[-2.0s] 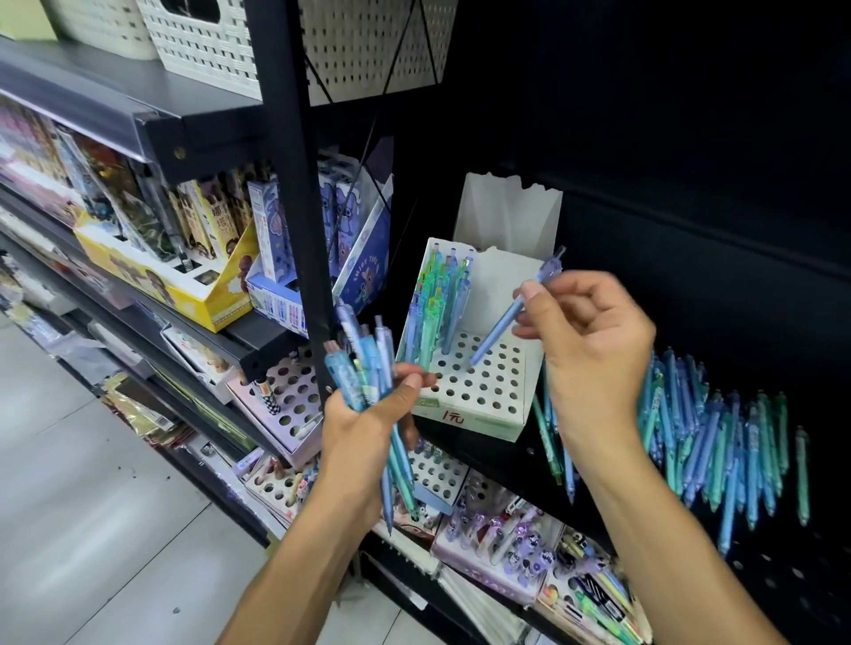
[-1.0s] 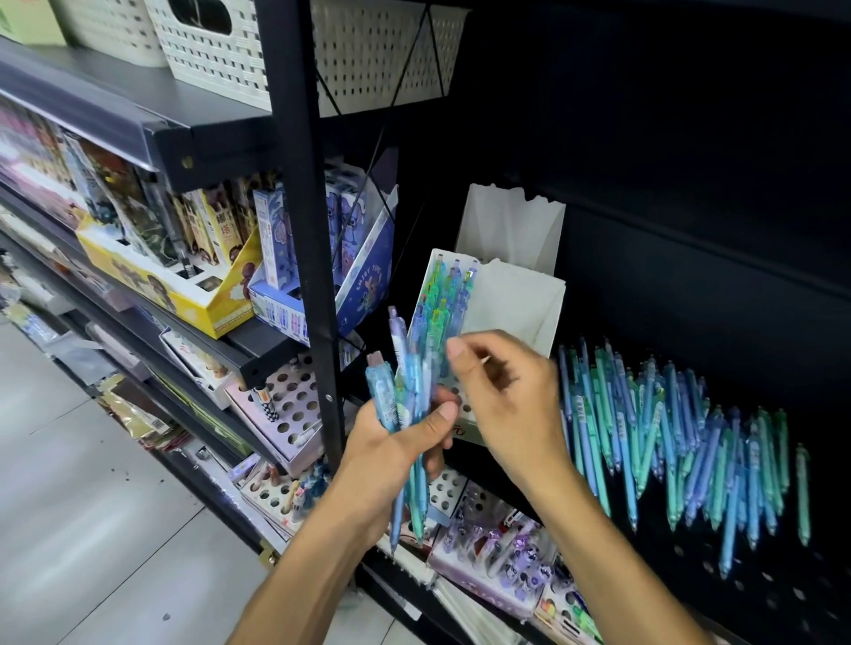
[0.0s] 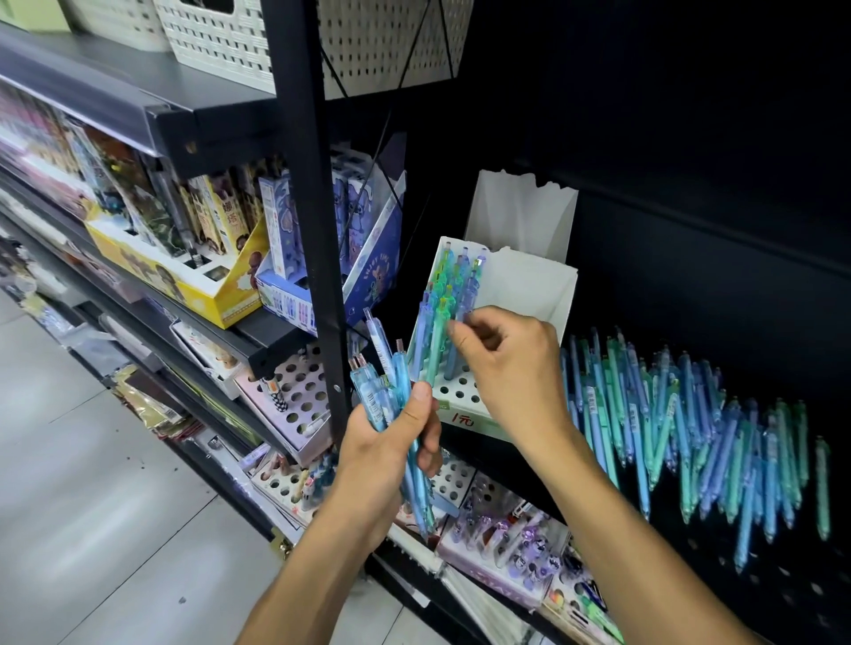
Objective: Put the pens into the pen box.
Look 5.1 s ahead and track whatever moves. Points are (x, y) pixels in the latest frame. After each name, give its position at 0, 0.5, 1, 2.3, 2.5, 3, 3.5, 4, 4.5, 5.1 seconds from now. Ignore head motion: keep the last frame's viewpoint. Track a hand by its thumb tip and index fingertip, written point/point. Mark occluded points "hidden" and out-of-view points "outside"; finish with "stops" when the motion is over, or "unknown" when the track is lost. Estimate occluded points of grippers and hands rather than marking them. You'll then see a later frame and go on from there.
bunch of blue pens: (396, 419) (435, 460) (376, 449) (453, 464) (423, 448) (395, 423) (401, 420) (417, 418) (396, 416) (402, 420)
periwinkle blue pen: (386, 359) (472, 348) (480, 345) (459, 338) stops
light blue pen: hidden hidden hidden (472, 444) (506, 357) (497, 300) (486, 297) (486, 297) (486, 297) hidden
green pen: hidden hidden hidden hidden hidden (422, 424) (433, 418) (471, 439) (509, 288) (486, 300)
left hand: (433, 387)/(431, 421) (497, 445)/(468, 470) (387, 382)/(396, 402) (494, 417)/(496, 414) (438, 397)/(444, 386) (397, 383)/(409, 363) (408, 369)/(423, 348) (429, 368)/(447, 343) (396, 363)/(418, 354) (415, 364)/(439, 360)
right hand: (452, 317)/(460, 338) (481, 289)/(477, 300) (500, 313)/(502, 314) (471, 368)/(472, 372) (554, 312)/(541, 302) (521, 269)/(516, 255) (487, 278)/(494, 303) (446, 420)/(455, 411) (500, 287)/(517, 289) (495, 302)/(502, 315)

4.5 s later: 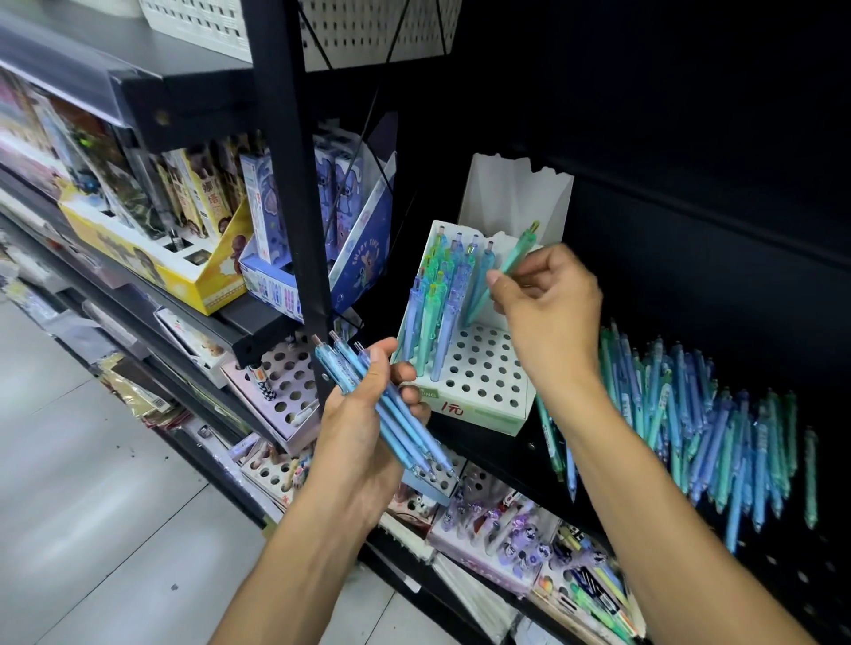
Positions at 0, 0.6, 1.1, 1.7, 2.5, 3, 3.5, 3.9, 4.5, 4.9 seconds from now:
bunch of blue pens: (383, 406) (389, 410) (424, 412) (381, 412) (384, 405) (441, 420) (361, 391) (365, 399) (396, 404) hidden
green pen: (501, 274) (477, 287) (477, 287) (477, 287) hidden hidden hidden hidden hidden hidden
periwinkle blue pen: hidden hidden (453, 429) (505, 288) (475, 298) (475, 298) (475, 298) (475, 298) hidden hidden
light blue pen: hidden hidden hidden hidden hidden (461, 415) (551, 295) (491, 308) (487, 291) (487, 291)
left hand: (384, 351)/(407, 342) (403, 351)/(428, 348) (428, 349)/(464, 346) (379, 353)/(411, 354) (400, 352)/(423, 353) (488, 398)/(488, 404) (395, 361)/(417, 348) (397, 367)/(417, 358) (443, 410)/(448, 388) (441, 420)/(471, 363)
right hand: (491, 273)/(510, 275) (487, 289)/(494, 302) (435, 394)/(437, 387) (484, 280)/(502, 290) (472, 305)/(489, 299) (454, 368)/(446, 351) (555, 268)/(578, 275) (488, 282)/(518, 292) (445, 334)/(447, 336) (517, 315)/(503, 319)

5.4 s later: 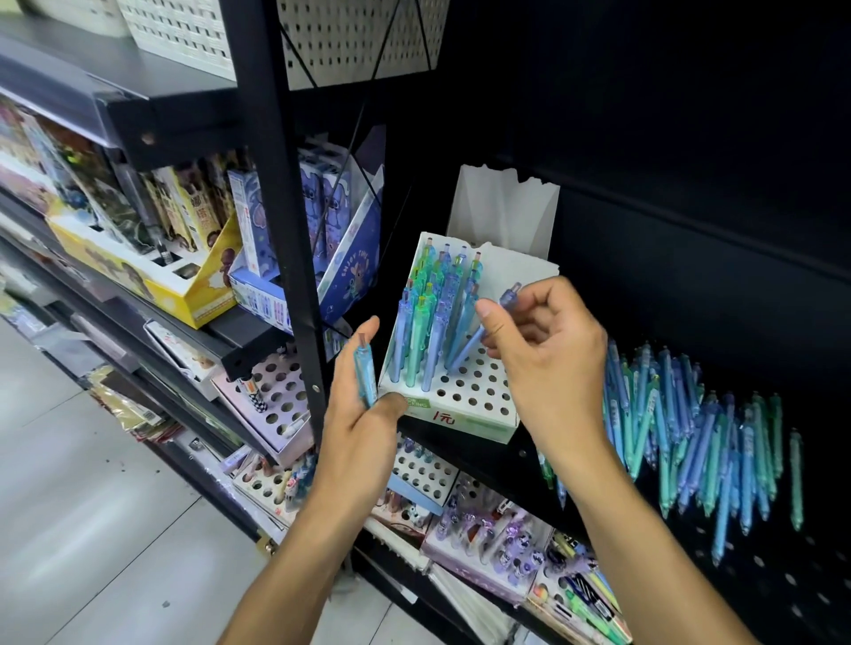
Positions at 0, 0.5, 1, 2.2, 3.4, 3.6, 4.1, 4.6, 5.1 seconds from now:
periwinkle blue pen: (481, 330) (460, 340) (459, 342) hidden hidden hidden hidden hidden hidden
light blue pen: (366, 375) (396, 378) (402, 381) (473, 357) hidden hidden hidden hidden hidden
green pen: (796, 479) (796, 479) (796, 479) (796, 479) outside outside outside outside outside
left hand: (400, 397)/(388, 314) (424, 386)/(386, 310) (425, 398)/(394, 318) (456, 397)/(409, 311) (774, 476)/(738, 436) (770, 493)/(745, 463) (781, 496)/(758, 455) (707, 357)/(678, 335) (717, 366)/(686, 348)
right hand: (482, 303)/(507, 317) (447, 323)/(478, 338) (456, 320)/(474, 335) (482, 319)/(490, 308) (802, 487)/(810, 486) (847, 507)/outside (816, 442)/(833, 460) stops

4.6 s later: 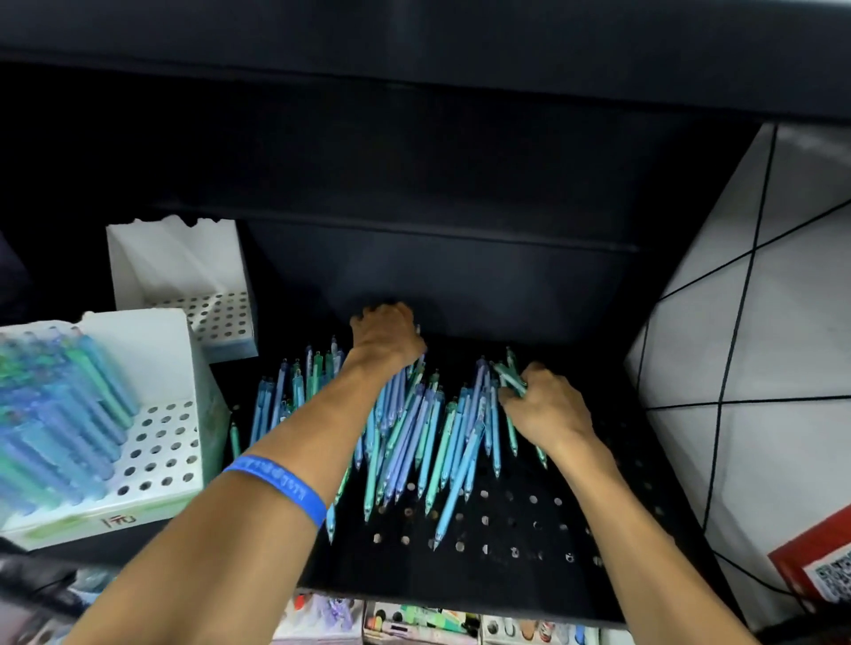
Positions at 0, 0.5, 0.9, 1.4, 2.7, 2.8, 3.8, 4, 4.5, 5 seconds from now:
green pen: (521, 406) (525, 402) (526, 406) (526, 407) (515, 404) (516, 405) (521, 406) (541, 398) hidden hidden
bunch of green and blue pens: hidden hidden hidden (399, 328) (404, 354) (405, 348) (450, 356) (448, 358) (447, 378) (412, 382)
left hand: (420, 337)/(398, 324) (437, 339)/(416, 331) (436, 350)/(416, 348) (399, 305)/(402, 318) (429, 367)/(403, 362) (426, 359)/(403, 363) (456, 364)/(472, 374) (472, 353)/(477, 363) (472, 352)/(468, 359) (414, 335)/(416, 337)
right hand: (502, 383)/(521, 386) (503, 384)/(524, 389) (504, 385)/(523, 389) (505, 395)/(521, 401) (494, 387)/(517, 394) (493, 391)/(515, 402) (513, 417)/(526, 412) (515, 389)/(524, 381) (463, 423)/(454, 351) (482, 465)/(512, 471)

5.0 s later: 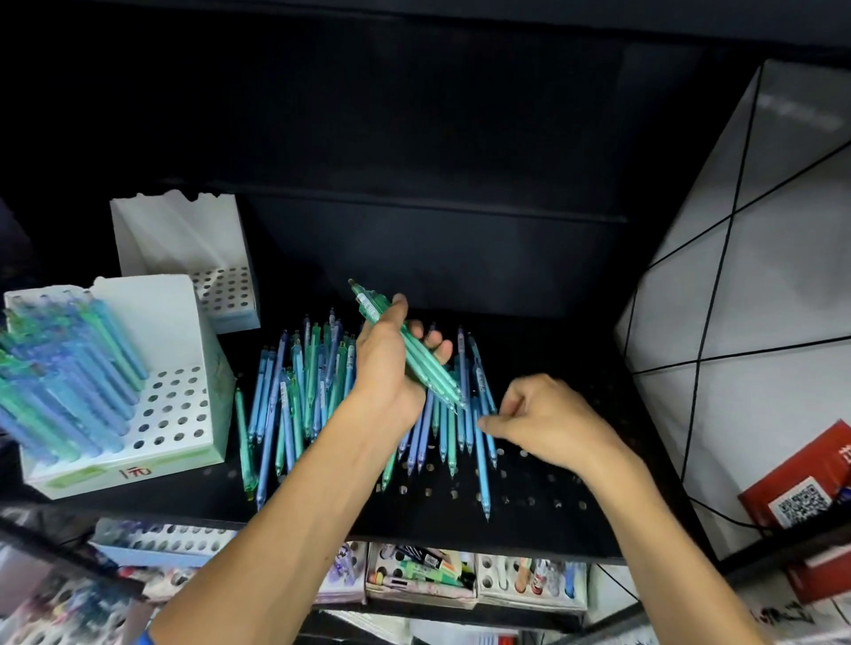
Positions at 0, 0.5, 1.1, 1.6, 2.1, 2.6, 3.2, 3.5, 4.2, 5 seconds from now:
bunch of green and blue pens: (408, 346) (411, 360) (421, 370) (441, 378) (386, 370) (378, 379) (382, 384) (385, 385) (395, 393) (287, 374)
few blue pens: (480, 452) (520, 465) (521, 410) (487, 379) hidden hidden hidden hidden hidden hidden
small bunch of blue pens: hidden hidden hidden hidden (503, 365) (483, 399) (478, 371) (513, 386) (492, 380) (283, 320)
left hand: (410, 302)/(412, 304) (442, 322)/(425, 321) (447, 332)/(440, 325) (479, 334)/(465, 352) (409, 340)/(408, 346) (397, 347)/(397, 346) (403, 354)/(401, 350) (407, 355)/(405, 350) (419, 351)/(417, 348) (315, 326)/(318, 325)
right hand: (474, 422)/(502, 429) (499, 447)/(528, 447) (519, 409)/(530, 414) (473, 353)/(470, 381) (516, 378)/(524, 374) (457, 392)/(497, 393) (501, 395)/(509, 388) (545, 409)/(548, 402) (506, 397)/(511, 380) (310, 353)/(310, 358)

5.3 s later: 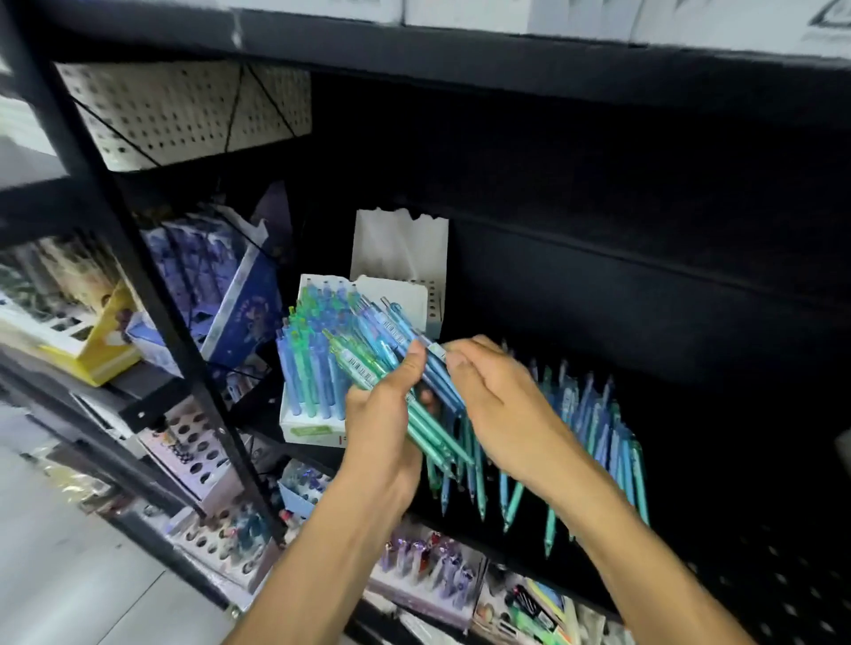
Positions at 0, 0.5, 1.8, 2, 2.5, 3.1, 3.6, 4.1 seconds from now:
bunch of green and blue pens: (399, 379) (248, 358) (299, 362) (275, 361) (262, 375) (279, 384) (253, 384) (278, 382)
light blue pen: (425, 348) (399, 288) (357, 317) (351, 321) hidden hidden hidden hidden
light blue pen: hidden hidden (339, 353) (406, 286) (371, 332) hidden hidden hidden
light blue pen: hidden hidden hidden hidden hidden (335, 345) (369, 335) (359, 338)
left hand: (426, 351)/(429, 357) (281, 324)/(278, 336) (332, 341)/(333, 340) (302, 338)/(307, 339) (293, 350)/(300, 350) (325, 362)/(326, 368) (288, 355)/(291, 358) (318, 358)/(320, 364)
right hand: (443, 356)/(425, 369) (406, 279)/(405, 273) (325, 316)/(322, 315) (412, 273)/(408, 262) (370, 326)/(374, 327) (355, 293)/(347, 291) (374, 309)/(374, 307) (366, 324)/(376, 306)

